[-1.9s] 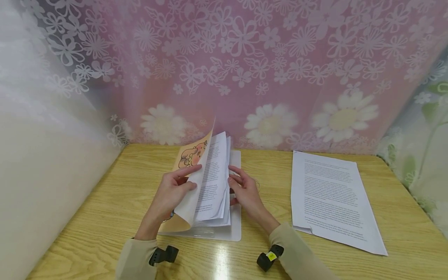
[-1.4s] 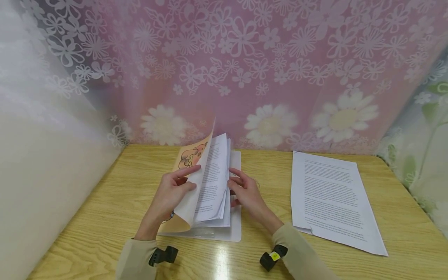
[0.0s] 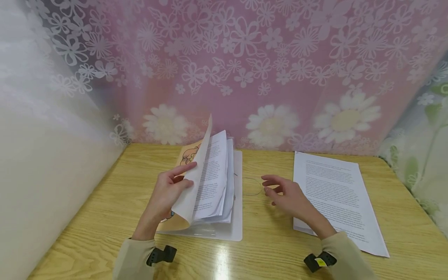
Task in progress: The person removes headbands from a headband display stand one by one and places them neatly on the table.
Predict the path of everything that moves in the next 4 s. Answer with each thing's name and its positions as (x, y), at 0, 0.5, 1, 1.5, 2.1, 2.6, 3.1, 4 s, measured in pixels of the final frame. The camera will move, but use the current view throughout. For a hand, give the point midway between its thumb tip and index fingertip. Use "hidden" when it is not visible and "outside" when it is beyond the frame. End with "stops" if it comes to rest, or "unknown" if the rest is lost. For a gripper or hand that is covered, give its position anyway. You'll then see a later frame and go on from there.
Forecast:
right hand: (266, 184) (289, 184) (314, 187) (343, 196) (359, 205) (360, 202) (365, 198) (369, 190)

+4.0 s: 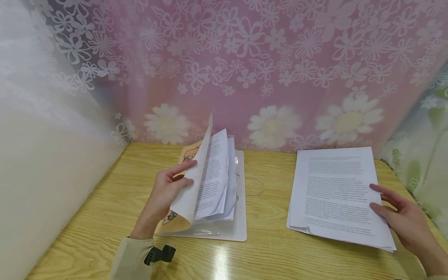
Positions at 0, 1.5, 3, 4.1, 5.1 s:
stack of printed white sheets: (338, 194) (298, 184) (276, 186) (270, 176) (267, 179)
right hand: (371, 193) (333, 184) (310, 181) (302, 174) (300, 175)

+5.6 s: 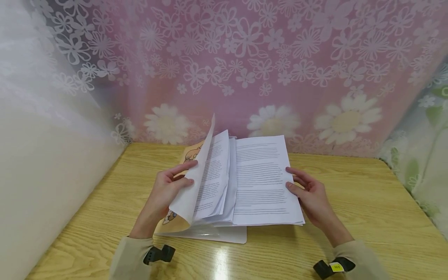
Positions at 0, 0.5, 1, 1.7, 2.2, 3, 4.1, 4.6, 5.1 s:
stack of printed white sheets: (258, 181) (253, 181) (250, 181) (248, 181) (249, 181) (249, 182) (248, 184) stops
left hand: (200, 171) (201, 171) (202, 172) (205, 172) (207, 171) (208, 170) stops
right hand: (291, 176) (285, 175) (279, 174) (274, 173) (271, 173) (264, 174) (256, 173) stops

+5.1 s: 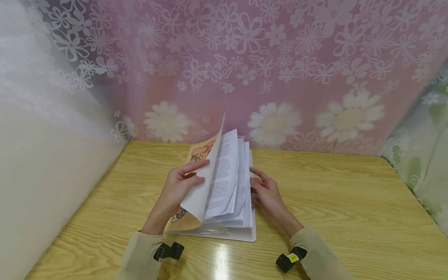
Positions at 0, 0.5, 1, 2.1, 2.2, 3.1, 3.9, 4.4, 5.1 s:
left hand: (211, 169) (212, 170) (220, 176) (244, 192) (245, 194) (232, 204) (230, 202) stops
right hand: (255, 174) (251, 175) (251, 182) (278, 183) (277, 184) (277, 185) (260, 183) (249, 183) (242, 184)

